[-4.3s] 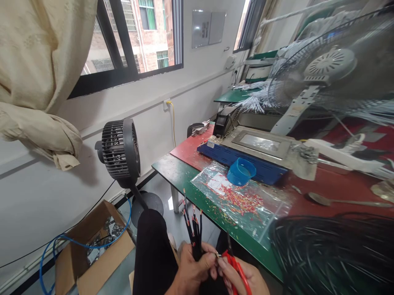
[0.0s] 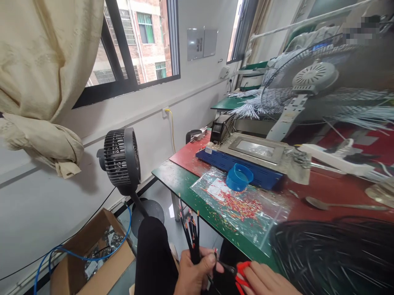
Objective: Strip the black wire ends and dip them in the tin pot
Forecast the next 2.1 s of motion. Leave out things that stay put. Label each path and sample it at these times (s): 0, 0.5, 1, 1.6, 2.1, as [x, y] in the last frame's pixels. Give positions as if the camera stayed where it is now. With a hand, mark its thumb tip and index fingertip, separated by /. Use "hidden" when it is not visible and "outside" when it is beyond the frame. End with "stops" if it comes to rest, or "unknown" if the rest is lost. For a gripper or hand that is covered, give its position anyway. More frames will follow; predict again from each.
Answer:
red-handled scissors: hidden hidden [243, 250] [236, 256] [236, 256]
left hand: [213, 252]/[216, 257] [213, 250]/[215, 254] [212, 251]/[215, 253] [220, 260]/[223, 262] [218, 259]/[223, 264]

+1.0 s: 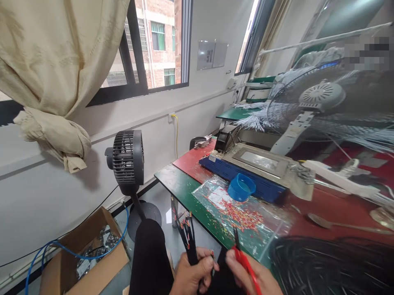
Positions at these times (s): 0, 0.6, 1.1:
red-handled scissors: [242, 259] [235, 264] [236, 264]
bunch of black wires with stripped ends: [191, 248] [198, 255] [198, 255]
left hand: [212, 257]/[214, 259] [219, 266]/[222, 269] [217, 265]/[222, 271]
right hand: [226, 255]/[229, 274] [226, 253]/[226, 277] [224, 263]/[226, 279]

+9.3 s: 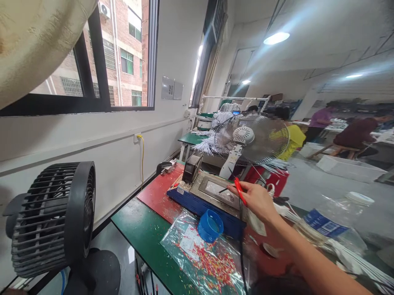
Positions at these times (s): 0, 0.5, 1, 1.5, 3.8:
red-handled scissors: [239, 190] [236, 230] [248, 276] outside outside
single black wire: [242, 246] [235, 272] outside outside hidden
right hand: [229, 185]/[231, 190] [226, 220]/[232, 232] [231, 263]/[229, 262] outside outside

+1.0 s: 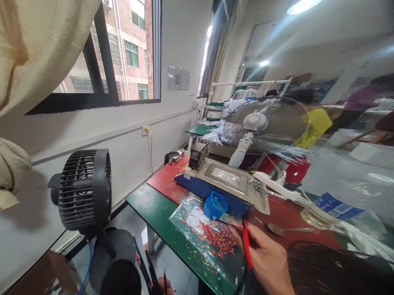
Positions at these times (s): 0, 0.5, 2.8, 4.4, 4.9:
red-handled scissors: [247, 242] outside outside hidden hidden
single black wire: [243, 266] outside hidden hidden hidden
right hand: [231, 231]/[231, 232] outside/[191, 292] outside unknown

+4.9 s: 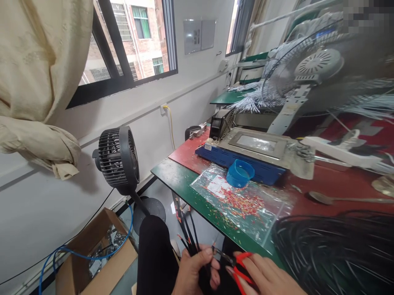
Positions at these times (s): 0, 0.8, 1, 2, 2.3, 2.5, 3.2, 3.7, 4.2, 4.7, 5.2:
red-handled scissors: hidden [235, 254] [235, 256] [231, 258] [231, 259] [230, 260] [231, 261] [233, 260] [236, 269] stops
bunch of black wires with stripped ends: [191, 243] [197, 247] [197, 246] [199, 247] [199, 248] [198, 248] [198, 249] [198, 248] [203, 253] stops
left hand: [209, 246]/[211, 254] [216, 255]/[217, 264] [216, 254]/[218, 264] [216, 255]/[218, 265] [216, 253]/[217, 267] [214, 253]/[218, 268] [214, 252]/[218, 268] [213, 252]/[217, 263] [220, 270]/[218, 277] [220, 267]/[222, 279] [220, 271]/[222, 280]

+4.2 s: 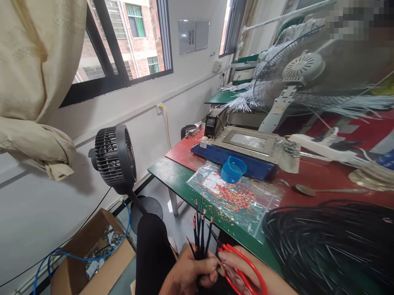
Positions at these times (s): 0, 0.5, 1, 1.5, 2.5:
left hand: [216, 261]/[214, 268] [216, 258]/[218, 269] [216, 262]/[218, 270] [215, 251]/[218, 258] [216, 254]/[217, 263]
right hand: [218, 249]/[229, 268] [219, 248]/[228, 269] [219, 250]/[231, 276] [214, 255]/[229, 271] [219, 246]/[228, 267]

